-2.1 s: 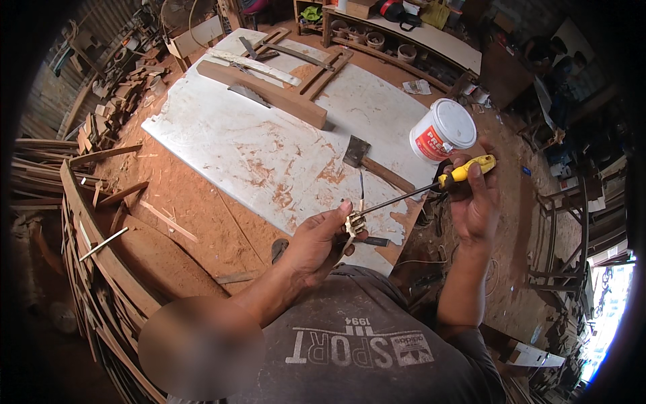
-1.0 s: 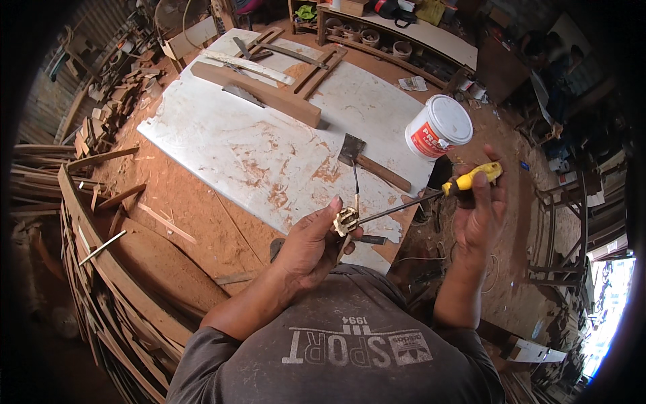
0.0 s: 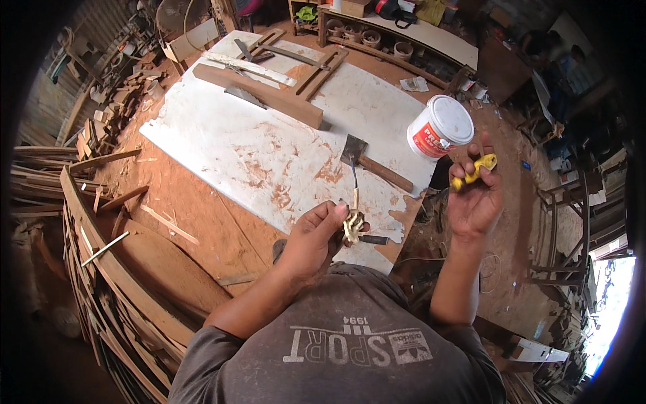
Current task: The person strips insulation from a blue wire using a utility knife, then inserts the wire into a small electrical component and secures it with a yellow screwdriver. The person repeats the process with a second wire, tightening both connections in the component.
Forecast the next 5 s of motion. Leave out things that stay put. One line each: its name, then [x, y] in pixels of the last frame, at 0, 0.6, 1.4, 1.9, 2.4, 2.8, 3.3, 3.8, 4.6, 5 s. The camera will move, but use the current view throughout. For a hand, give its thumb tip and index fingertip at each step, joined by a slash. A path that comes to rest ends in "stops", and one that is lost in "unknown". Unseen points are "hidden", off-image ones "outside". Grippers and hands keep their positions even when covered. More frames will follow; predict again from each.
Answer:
yellow-handled screwdriver: [468, 176] [418, 192] [389, 247] [396, 229] [392, 218] [385, 212] [381, 213] [372, 219] [369, 227] [366, 227]
small cream electrical plug insert: [353, 226] [338, 201] [320, 198] stops
white cable with blue and dark wires: [355, 195] [396, 185] [354, 233] [365, 273] [365, 271] [366, 271] [367, 271] [370, 273] [349, 210] [350, 211]
left hand: [337, 202]/[350, 213] [317, 189]/[325, 193] [296, 194]/[303, 187] [296, 188]/[318, 178] [297, 188]/[323, 180] [296, 184]/[320, 177] [303, 185]/[320, 181] [304, 191]/[316, 186] [301, 193]/[311, 185] [303, 194]/[310, 184]
right hand: [492, 157]/[486, 133] [399, 176]/[388, 180] [361, 248]/[365, 236] [362, 233]/[357, 224] [361, 229]/[355, 218] [356, 222]/[358, 215] [357, 214]/[364, 208] [353, 220]/[368, 211] [353, 222]/[368, 217] [353, 226]/[367, 216]

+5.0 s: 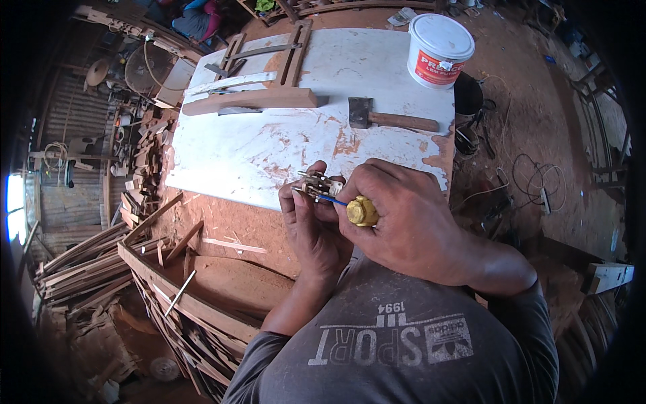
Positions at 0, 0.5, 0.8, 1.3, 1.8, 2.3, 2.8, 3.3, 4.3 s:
yellow-handled screwdriver: [361, 211] [374, 197] [382, 187] [401, 179] [393, 216] [412, 185] [416, 199] [433, 183] [426, 209]
small cream electrical plug insert: [319, 187] [323, 184] [326, 176] [314, 177] [321, 180] [325, 189] [342, 196] [346, 195] [352, 202]
white cable with blue and dark wires: [336, 201] [385, 258] [382, 257] [370, 259] [370, 265] [352, 251] [349, 253] [342, 253] [384, 228]
left hand: [295, 194]/[300, 181] [309, 194]/[303, 179] [326, 195]/[310, 175] [323, 190]/[303, 168] [344, 190]/[311, 170] [346, 200]/[319, 172] [363, 208]/[339, 181] [359, 209]/[348, 185] [377, 209]/[353, 188]
right hand: [346, 215]/[358, 199] [351, 208]/[364, 195] [352, 199]/[362, 186] [360, 187]/[367, 179] [356, 212]/[370, 199] [371, 193]/[364, 181] [392, 207]/[386, 194] [398, 215]/[392, 194] [409, 222]/[417, 205]

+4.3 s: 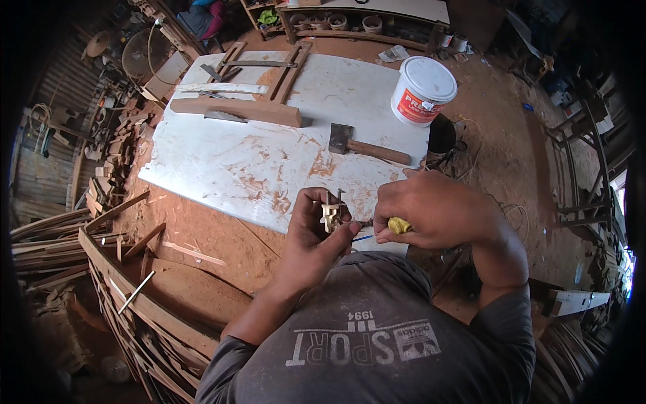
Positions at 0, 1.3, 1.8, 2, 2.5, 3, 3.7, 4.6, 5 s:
yellow-handled screwdriver: [399, 225] [402, 181] [373, 204] [375, 200] [389, 200] [411, 203] [375, 216] [375, 213] [376, 209]
small cream electrical plug insert: [332, 214] [313, 203] [309, 199] [312, 197] [314, 182] [320, 182] [329, 187] [332, 196] [334, 196]
white cable with blue and dark wires: [359, 239] [326, 250] [326, 245] [330, 244] [357, 234] [385, 246] [361, 262] [365, 267] [367, 264]
left hand: [354, 223]/[334, 201] [335, 207]/[313, 190] [326, 199]/[306, 187] [325, 197]/[308, 183] [299, 179]/[315, 174] [306, 181]/[324, 176] [309, 188]/[323, 174] [310, 195]/[324, 184] [314, 198]/[323, 188]
right hand: [383, 235]/[391, 221] [377, 182]/[372, 183] [340, 208]/[338, 204] [345, 202]/[342, 202] [370, 175]/[366, 174] [399, 185]/[393, 186] [339, 226]/[345, 218] [346, 223]/[356, 216] [347, 217]/[357, 211]

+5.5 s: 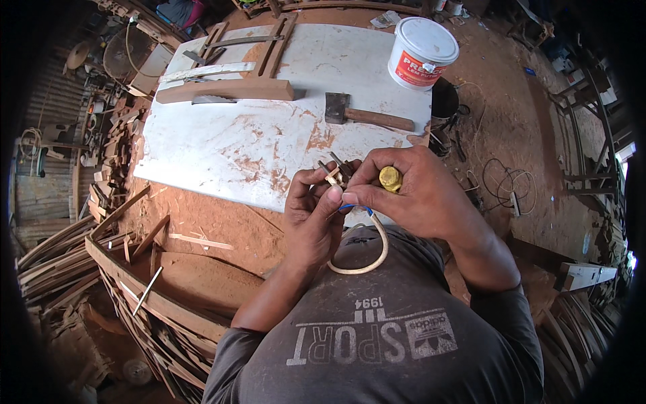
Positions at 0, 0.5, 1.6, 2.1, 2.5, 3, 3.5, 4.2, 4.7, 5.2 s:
yellow-handled screwdriver: [391, 179] [387, 170] [330, 191] [370, 165] [394, 174] [395, 178] [401, 182] [438, 101] [476, 131] [470, 131]
small cream electrical plug insert: [337, 176] [327, 168] [280, 144] [301, 151] [344, 179] [373, 212] [376, 215] [364, 196] [359, 190] [358, 191]
white cable with blue and dark wires: [385, 245] [373, 234] [329, 205] [342, 216] [358, 243] [359, 264] [353, 263] [347, 258] stops
left hand: [334, 195]/[321, 172] [318, 175]/[314, 161] [278, 154]/[281, 142] [297, 162]/[294, 145] [337, 183]/[333, 164] [359, 207]/[368, 200] [362, 208]/[369, 204] [351, 195]/[360, 191] [346, 190]/[351, 184] [344, 190]/[351, 184]
right hand: [352, 196]/[360, 189] [354, 169]/[363, 166] [316, 185]/[316, 174] [340, 168]/[342, 159] [359, 174]/[349, 159] [381, 199]/[369, 193] [390, 199]/[376, 196] [443, 66]/[427, 67] [567, 80]/[506, 92] [555, 72]/[500, 92]

